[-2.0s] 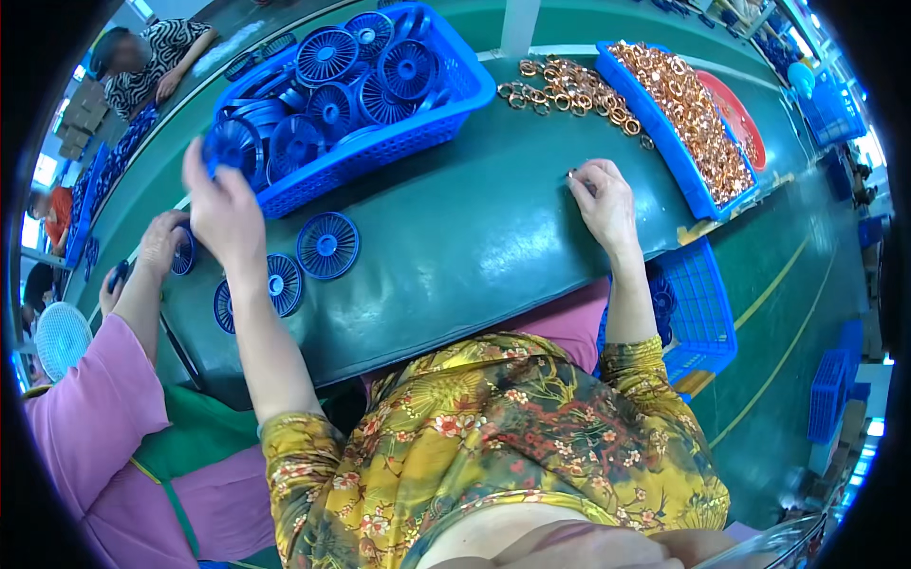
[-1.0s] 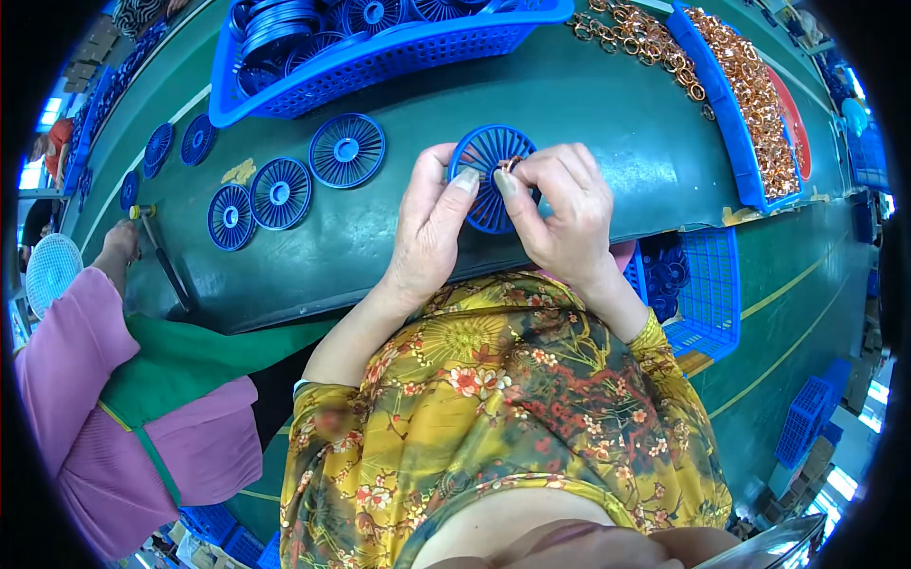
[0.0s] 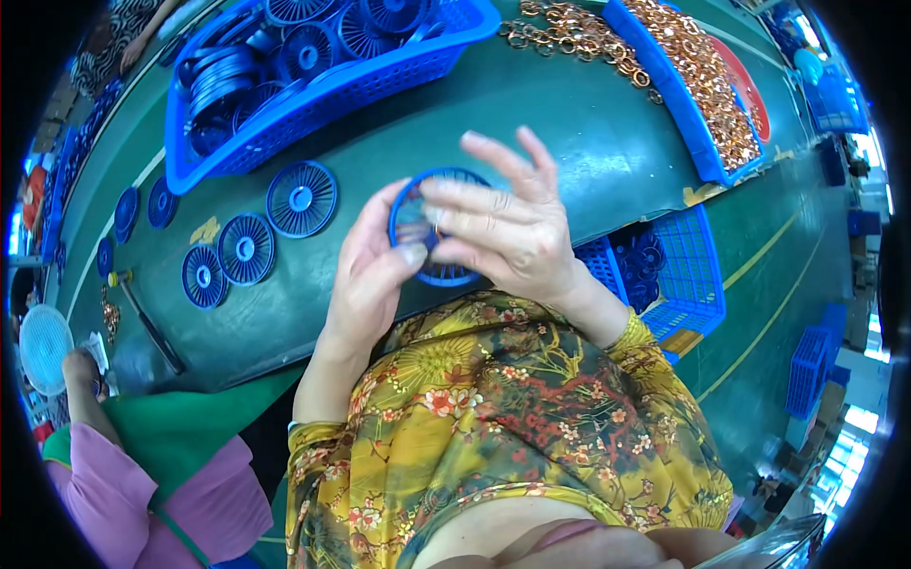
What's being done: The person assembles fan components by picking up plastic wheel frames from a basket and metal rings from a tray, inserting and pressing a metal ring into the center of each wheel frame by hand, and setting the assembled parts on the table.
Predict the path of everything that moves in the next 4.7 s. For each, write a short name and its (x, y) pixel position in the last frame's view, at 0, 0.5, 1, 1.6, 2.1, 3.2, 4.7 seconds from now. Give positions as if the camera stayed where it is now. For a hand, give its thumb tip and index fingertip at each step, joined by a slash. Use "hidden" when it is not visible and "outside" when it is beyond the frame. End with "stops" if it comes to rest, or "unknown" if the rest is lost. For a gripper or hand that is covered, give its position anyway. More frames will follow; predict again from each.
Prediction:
blue plastic wheel frame: (443, 228) (396, 182) (316, 203) stops
blue plastic wheel frame: hidden hidden hidden (277, 47) (433, 170) (460, 225) (452, 226)
copper metal ring: (438, 228) (397, 186) hidden hidden hidden hidden hidden
copper metal ring: hidden hidden (629, 71) (577, 99) (465, 187) (469, 235) (459, 232)
left hand: (418, 245)/(420, 179) (394, 196)/(374, 157) (331, 154)/(324, 133) (282, 46)/(254, 23) (399, 178)/(403, 139) (458, 234)/(447, 191) (450, 232)/(439, 199)
right hand: (441, 253)/(436, 215) (572, 77)/(574, 56) (626, 80)/(630, 84) (567, 118)/(582, 112) (457, 211)/(471, 201) (480, 224)/(468, 168) (468, 229)/(460, 178)

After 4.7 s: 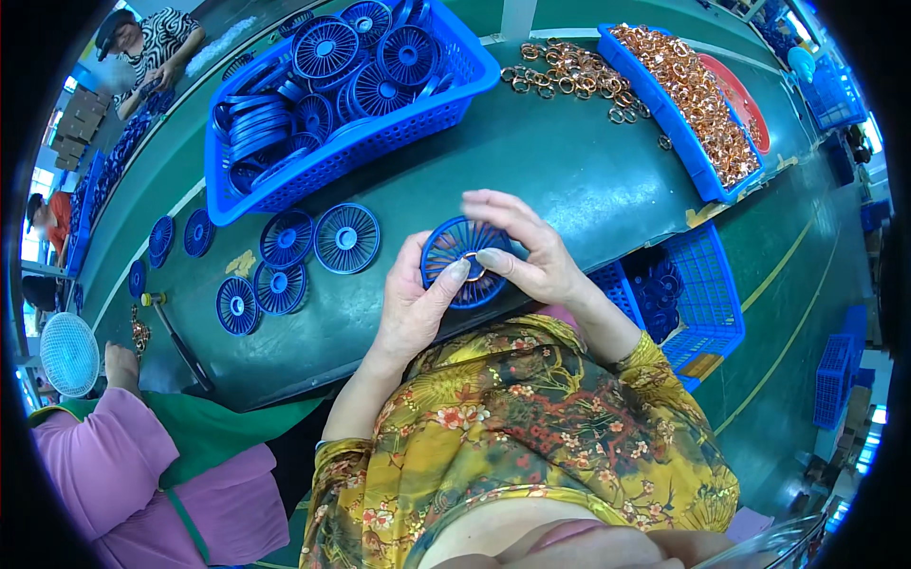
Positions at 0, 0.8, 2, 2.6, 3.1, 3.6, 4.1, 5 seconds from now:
blue plastic wheel frame: (465, 262) (390, 228) stops
blue plastic wheel frame: hidden hidden (475, 223) (448, 222) (456, 257) (468, 258) (471, 255) (477, 277)
copper metal ring: hidden hidden (494, 202) (457, 223) (449, 258) (474, 267) (473, 256) (482, 280)
left hand: (463, 267)/(453, 238) (353, 193)/(339, 174) (472, 247)/(477, 212) (432, 241)/(420, 210) (433, 256)/(438, 220) (467, 271)/(439, 230) (465, 255)/(447, 224) (474, 286)/(455, 241)
right hand: (479, 263)/(469, 218) (603, 118)/(612, 127) (487, 225)/(501, 215) (459, 243)/(468, 237) (461, 280)/(452, 248) (480, 253)/(472, 181) (482, 266)/(473, 228) (486, 290)/(467, 237)

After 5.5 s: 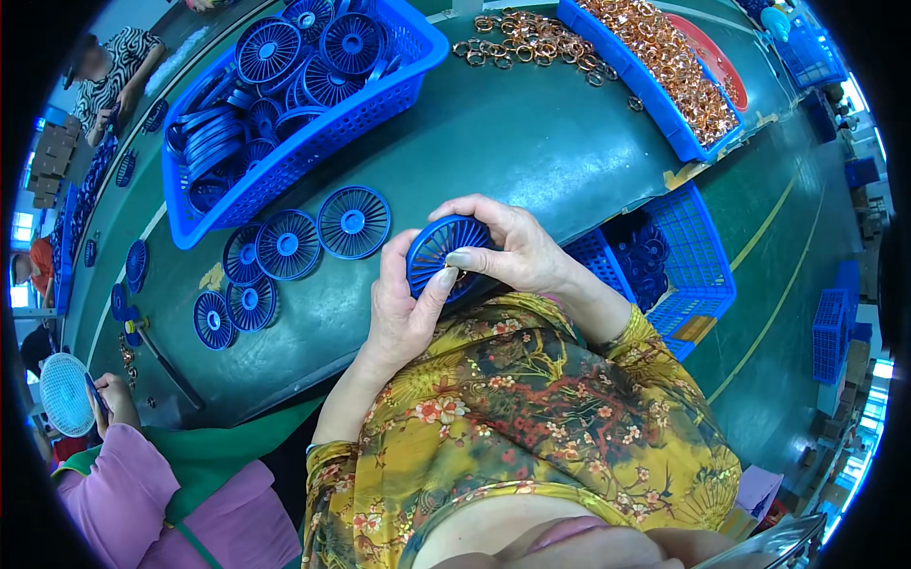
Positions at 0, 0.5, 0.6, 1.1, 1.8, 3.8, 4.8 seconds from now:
blue plastic wheel frame: (450, 259) (429, 241) (429, 240) (443, 218) (454, 226) (274, 235) (274, 235)
blue plastic wheel frame: hidden hidden hidden hidden hidden (221, 88) (394, 203)
blue plastic wheel frame: hidden hidden hidden hidden hidden (209, 109) (445, 190)
blue plastic wheel frame: hidden hidden hidden hidden hidden (237, 103) (416, 157)
copper metal ring: (453, 266) (432, 242) (433, 241) (433, 229) (449, 234) hidden hidden
left hand: (449, 273)/(420, 234) (407, 244)/(395, 217) (406, 245)/(397, 219) (414, 240)/(400, 214) (435, 237)/(420, 219) (247, 123)/(203, 97) (372, 210)/(373, 206)
right hand: (452, 263)/(435, 217) (449, 260)/(447, 242) (446, 259)/(449, 245) (456, 239)/(471, 194) (456, 238)/(459, 204) unknown

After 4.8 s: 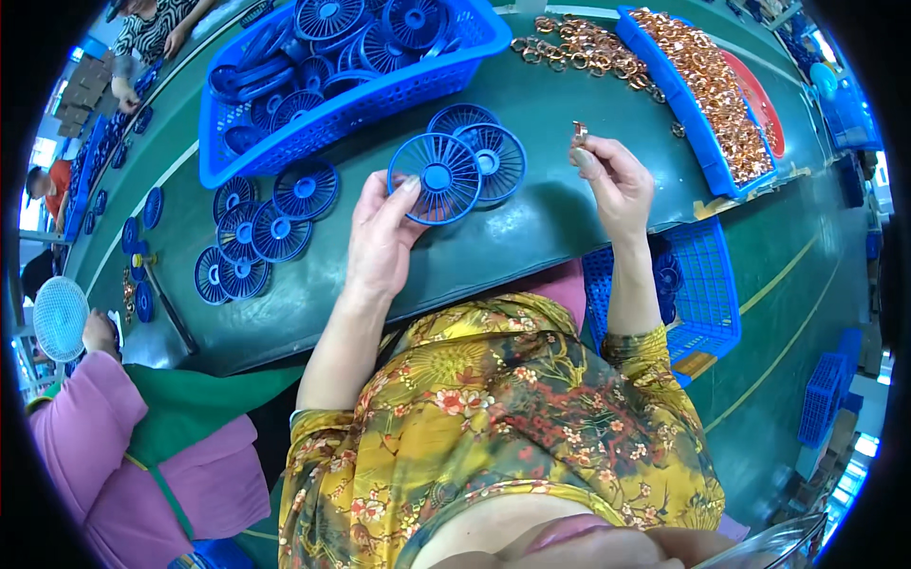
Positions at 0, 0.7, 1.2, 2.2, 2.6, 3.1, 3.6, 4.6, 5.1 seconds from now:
blue plastic wheel frame: (434, 178) (446, 193) (453, 229) (440, 216) (428, 211) (424, 207) (427, 219) (430, 232) (350, 213)
copper metal ring: (578, 135) (458, 194) (463, 229) (472, 210) (468, 211) (452, 203) (452, 220) (445, 242) hidden
left hand: (411, 180)/(412, 177) (439, 206)/(430, 185) (448, 227)/(454, 192) (425, 213)/(432, 189) (431, 222)/(418, 189) (451, 234)/(423, 215) (435, 233)/(429, 187) (430, 248)/(414, 215) (363, 246)/(358, 211)
right hand: (577, 153)/(575, 141) (460, 208)/(470, 203) (467, 248)/(459, 213) (468, 235)/(484, 227) (462, 229)/(474, 226) (449, 216)/(459, 213) (455, 233)/(453, 200) (458, 219)/(465, 188) (621, 89)/(633, 91)

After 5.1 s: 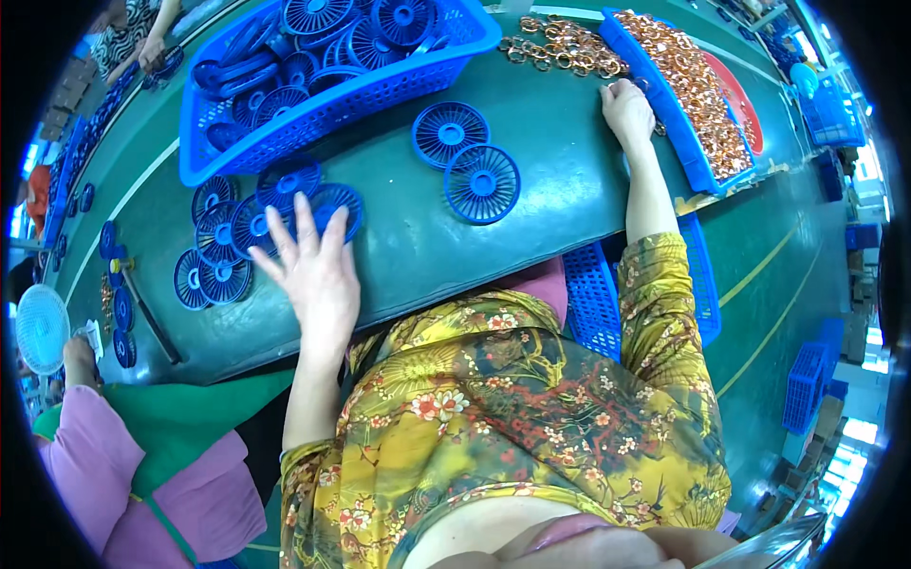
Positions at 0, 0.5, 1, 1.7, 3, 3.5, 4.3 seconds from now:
blue plastic wheel frame: (481, 184) (481, 188) (467, 177) (444, 206) (335, 215) stops
blue plastic wheel frame: (451, 135) (451, 135) (451, 135) (451, 135) (451, 135) (450, 129) (452, 189)
copper metal ring: (612, 87) (557, 127) (506, 186) (453, 203) hidden hidden hidden
copper metal ring: hidden hidden hidden hidden (628, 89) (607, 103) (549, 141)
left hand: (344, 247)/(339, 211) (480, 227)/(501, 164) (431, 161)/(449, 164) (433, 200)/(433, 177) (417, 187)/(410, 128) (451, 164)/(454, 129) (444, 194)/(444, 178)
right hand: (601, 88)/(613, 90) (555, 139)/(561, 134) (502, 202)/(513, 193) (454, 215)/(464, 187) (628, 94)/(641, 101) (600, 107)/(603, 109) (554, 155)/(556, 151)

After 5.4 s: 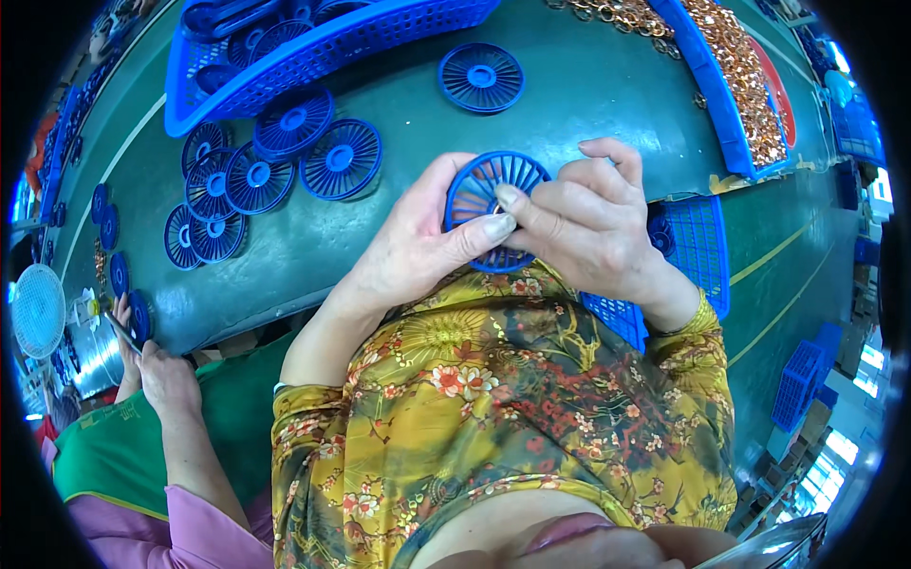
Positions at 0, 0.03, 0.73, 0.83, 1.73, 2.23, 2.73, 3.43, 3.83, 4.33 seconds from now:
blue plastic wheel frame: (498, 212) (497, 214) (500, 177) (459, 144) (365, 97) stops
blue plastic wheel frame: (481, 77) (481, 77) (481, 77) (481, 77) (479, 78) (511, 121) (506, 125) (516, 174) (508, 170) (532, 162)
copper metal ring: (501, 212) (502, 214) (509, 190) (469, 149) hidden hidden hidden hidden hidden hidden
copper metal ring: hidden hidden hidden hidden (650, 95) (596, 124) (518, 135) (528, 176) (520, 180) hidden
left hand: (503, 211)/(494, 162) (505, 212)/(497, 166) (497, 192)/(473, 141) (463, 162)/(438, 118) (483, 114)/(478, 70) (474, 103)/(488, 105) (492, 155)/(473, 129) (528, 177)/(519, 134) (511, 184)/(499, 144) (517, 186)/(518, 152)
right hand: (517, 226)/(512, 188) (518, 232)/(512, 194) (522, 180)/(529, 120) (569, 119)/(587, 77) (652, 95)/(664, 97) (592, 141)/(603, 132) (520, 157)/(527, 147) (532, 191)/(534, 148) (521, 194)/(525, 120) (546, 170)/(536, 142)

